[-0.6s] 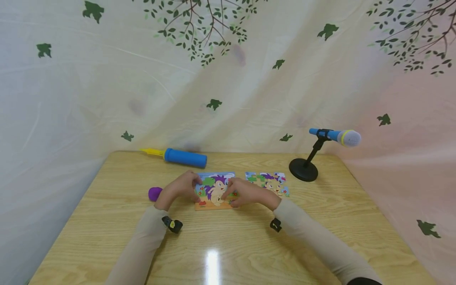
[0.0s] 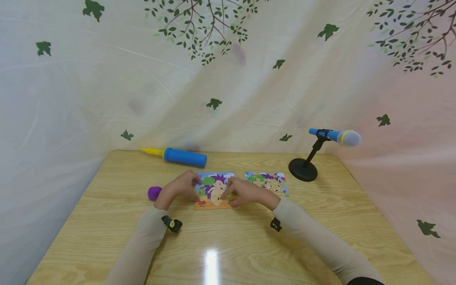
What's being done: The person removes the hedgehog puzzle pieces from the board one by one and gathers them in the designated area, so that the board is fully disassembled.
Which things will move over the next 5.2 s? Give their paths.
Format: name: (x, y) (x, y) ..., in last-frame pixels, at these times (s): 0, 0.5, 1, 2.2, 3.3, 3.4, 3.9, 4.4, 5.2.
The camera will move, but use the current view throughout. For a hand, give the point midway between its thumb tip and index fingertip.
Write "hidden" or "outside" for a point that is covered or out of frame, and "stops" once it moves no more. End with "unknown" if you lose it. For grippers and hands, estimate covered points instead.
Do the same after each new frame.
orange and green corner puzzle piece with gray rock: (230, 199) (230, 199) (231, 198) (233, 196) (256, 191) (262, 191) (281, 195) (285, 202) (285, 205)
right hand: (226, 202) (226, 202) (226, 202) (228, 202) (253, 194) (258, 193) (276, 198) (282, 204) (283, 206)

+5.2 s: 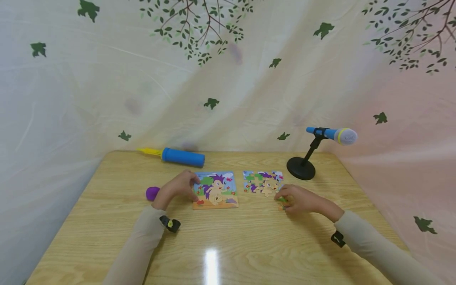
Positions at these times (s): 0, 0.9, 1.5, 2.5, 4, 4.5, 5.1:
right hand: (280, 205) (268, 200) (228, 200) (215, 202) stops

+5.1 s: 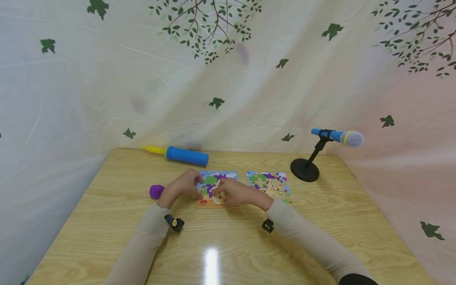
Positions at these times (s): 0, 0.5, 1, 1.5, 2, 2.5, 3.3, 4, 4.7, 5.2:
beige puzzle piece with hedgehog belly: (219, 198) (219, 197) (229, 197) (255, 196) (265, 203) (270, 205) (271, 203) hidden hidden (273, 200)
right hand: (218, 201) (219, 199) (230, 198) (253, 198) (265, 203) (269, 205) (271, 205) (253, 203) (214, 197) (209, 198)

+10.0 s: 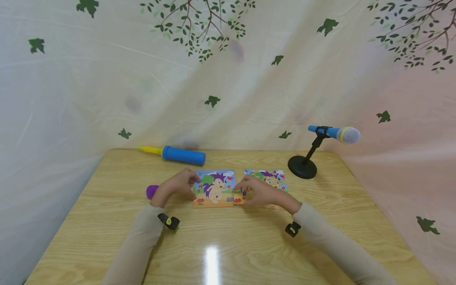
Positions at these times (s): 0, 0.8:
orange and green corner puzzle piece with red rock: (239, 197) (250, 198)
right hand: (239, 197) (249, 198)

